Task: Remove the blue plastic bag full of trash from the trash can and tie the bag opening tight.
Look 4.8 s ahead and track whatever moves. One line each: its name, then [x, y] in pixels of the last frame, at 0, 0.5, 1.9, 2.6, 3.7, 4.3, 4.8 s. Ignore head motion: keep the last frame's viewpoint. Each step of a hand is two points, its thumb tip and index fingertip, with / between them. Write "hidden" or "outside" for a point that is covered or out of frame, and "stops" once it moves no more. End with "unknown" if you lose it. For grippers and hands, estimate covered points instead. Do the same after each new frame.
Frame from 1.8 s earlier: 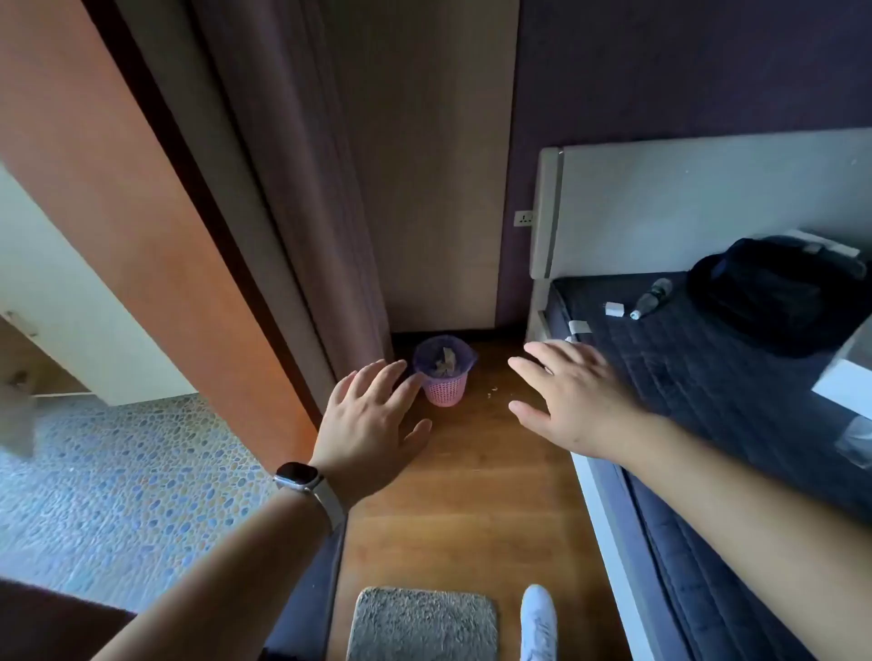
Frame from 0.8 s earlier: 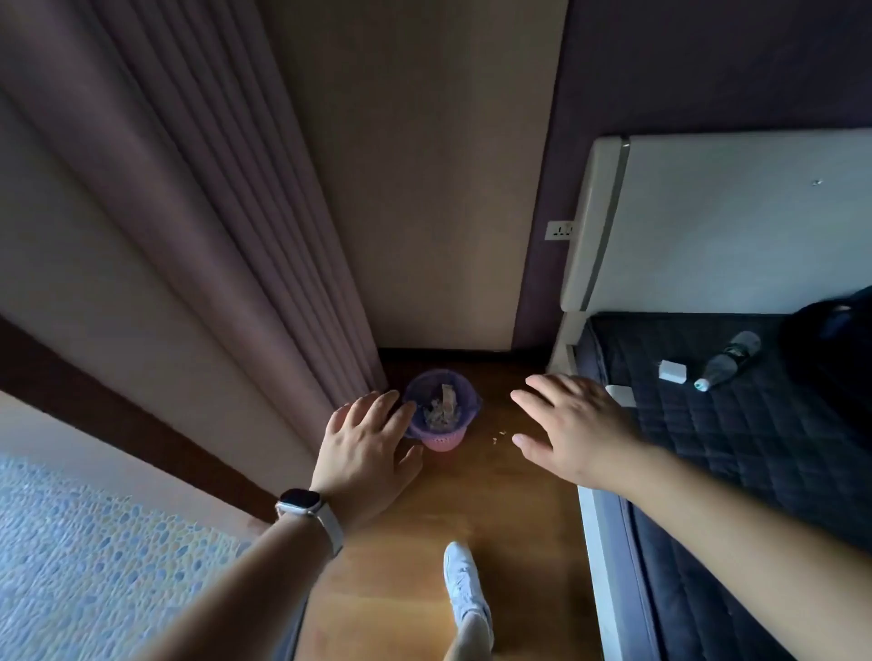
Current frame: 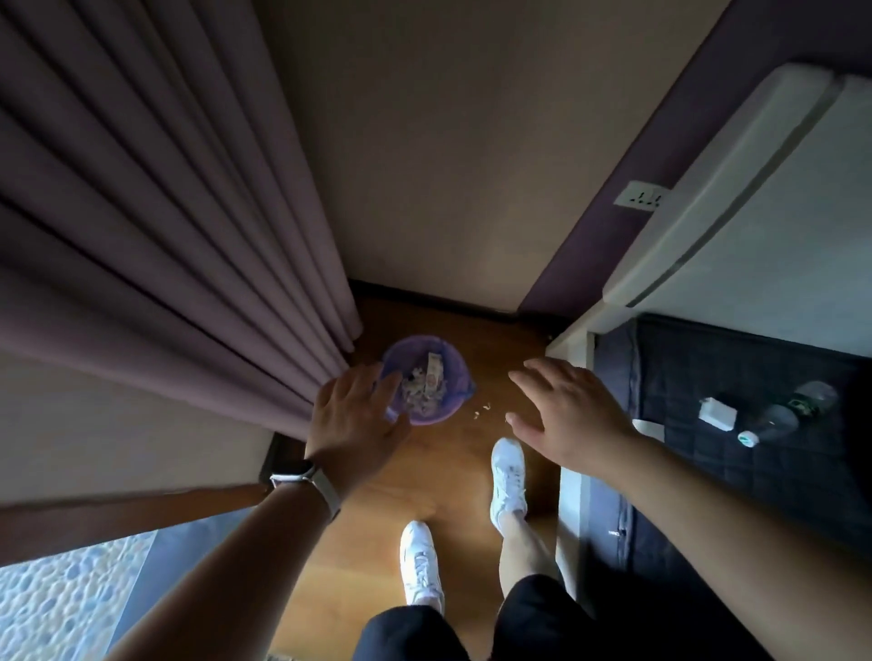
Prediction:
blue plastic trash bag: [426, 380] [426, 380] [435, 384] [430, 388] [446, 389] [445, 389] [456, 387]
left hand: [403, 421]/[392, 383] [409, 405]/[398, 389] [389, 392]/[395, 392] [387, 394]/[392, 397] [425, 384]/[423, 392] [420, 379]/[424, 385] [427, 358]/[428, 359]
right hand: [509, 415]/[516, 379] [474, 390]/[479, 370] [476, 381]/[477, 382] [464, 378]/[462, 381] [470, 374]/[474, 363] [471, 370]/[473, 375] [468, 351]/[464, 352]

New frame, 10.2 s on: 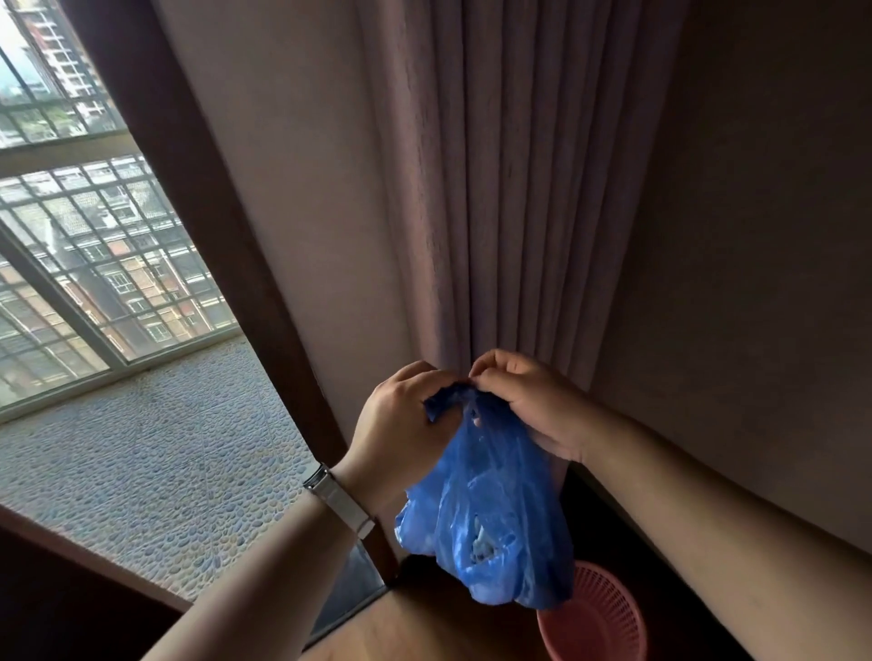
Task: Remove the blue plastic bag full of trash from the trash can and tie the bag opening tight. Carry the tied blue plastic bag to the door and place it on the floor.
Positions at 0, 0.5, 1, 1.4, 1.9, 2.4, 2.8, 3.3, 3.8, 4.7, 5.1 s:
blue plastic trash bag: [486, 502] [450, 485] [468, 500] [473, 501] [498, 508] [467, 476] [414, 482] [341, 513] [370, 531] [480, 553] [314, 645]
left hand: [461, 396]/[470, 379] [449, 387]/[462, 392] [470, 405]/[475, 396] [460, 397]/[482, 380] [461, 428]/[476, 419] [409, 401]/[415, 407] [328, 431]/[334, 437] [329, 418]/[324, 421] [348, 423]/[352, 415] [420, 411]/[437, 405] [150, 545]/[154, 545]
right hand: [470, 378]/[471, 381] [466, 437]/[458, 421] [474, 398]/[462, 385] [481, 392]/[481, 392] [493, 399]/[501, 398] [514, 390]/[522, 402] [531, 407]/[541, 421] [413, 410]/[414, 408] [346, 396]/[347, 400] [412, 478]/[408, 435] [308, 561]/[306, 555]

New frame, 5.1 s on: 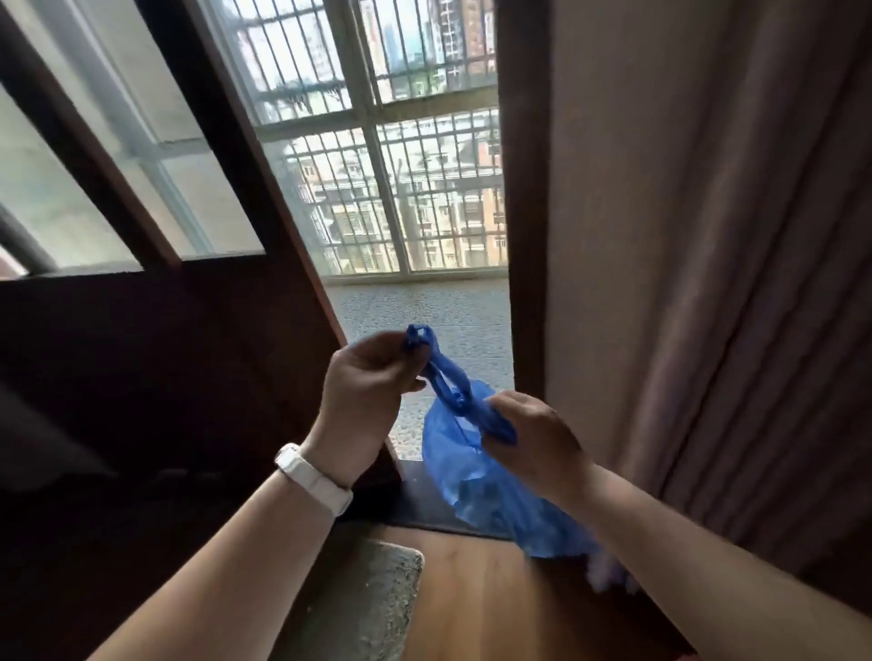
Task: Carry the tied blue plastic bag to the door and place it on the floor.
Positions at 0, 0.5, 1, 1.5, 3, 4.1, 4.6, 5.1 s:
blue plastic trash bag: [482, 474] [144, 519] outside outside outside outside outside hidden
left hand: [426, 352]/[434, 347] [83, 390]/[78, 390] outside outside outside outside outside unknown
right hand: [495, 430]/[494, 426] [174, 478]/[179, 446] outside outside outside outside outside unknown

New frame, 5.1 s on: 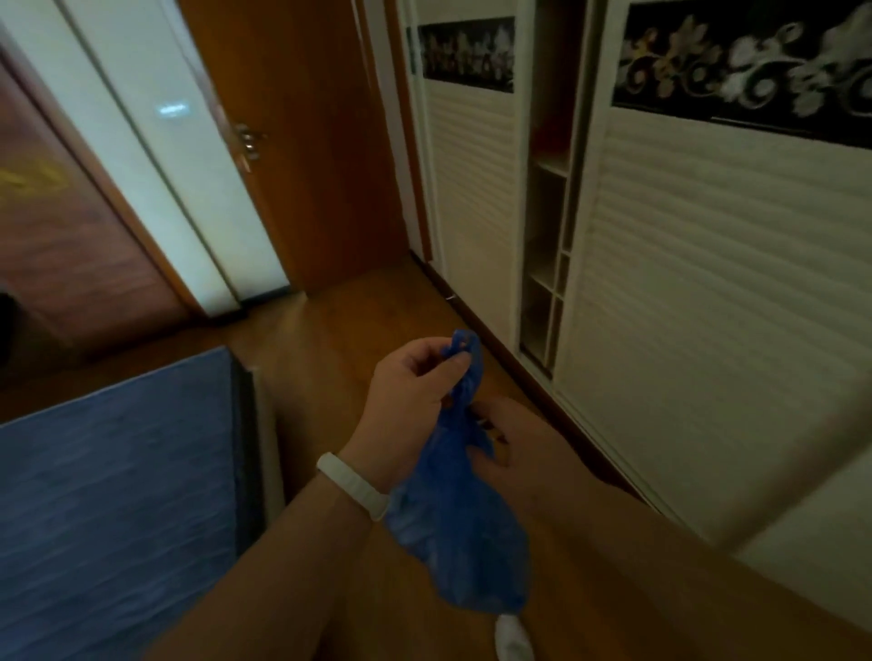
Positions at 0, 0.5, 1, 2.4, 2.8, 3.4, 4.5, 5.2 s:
blue plastic trash bag: [458, 507] [384, 392] [338, 348] [289, 262] [284, 252] [255, 233] [248, 242] [265, 294]
left hand: [462, 354]/[471, 356] [353, 239]/[359, 233] [282, 208]/[285, 206] [246, 151]/[248, 147] [235, 151]/[237, 148] [210, 139]/[213, 138] [210, 158]/[212, 158] [228, 227]/[229, 227]
right hand: [469, 443]/[464, 406] [368, 298]/[364, 291] [292, 252]/[292, 250] [260, 182]/[258, 181] [248, 176]/[245, 175] [220, 163]/[218, 160] [221, 178]/[218, 177] [236, 242]/[236, 242]

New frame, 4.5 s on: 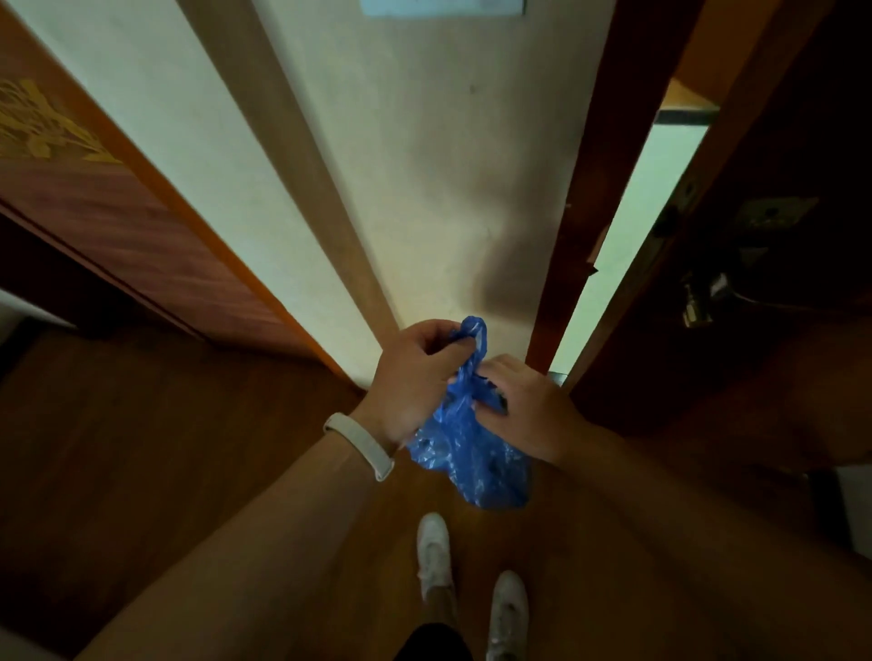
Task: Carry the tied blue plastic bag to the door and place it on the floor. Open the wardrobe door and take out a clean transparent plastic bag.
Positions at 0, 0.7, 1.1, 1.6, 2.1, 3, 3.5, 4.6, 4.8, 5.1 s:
left hand: [471, 341]/[477, 336] [443, 366]/[446, 363] [449, 380]/[450, 378] [449, 393]/[449, 385] [430, 408]/[427, 388] [442, 448]/[447, 395] [581, 577]/[615, 501] unknown
right hand: [473, 403]/[468, 377] [446, 401]/[446, 388] [450, 409]/[448, 396] [461, 414]/[461, 401] [469, 401]/[474, 382] [480, 453]/[501, 407] outside/[696, 627] unknown

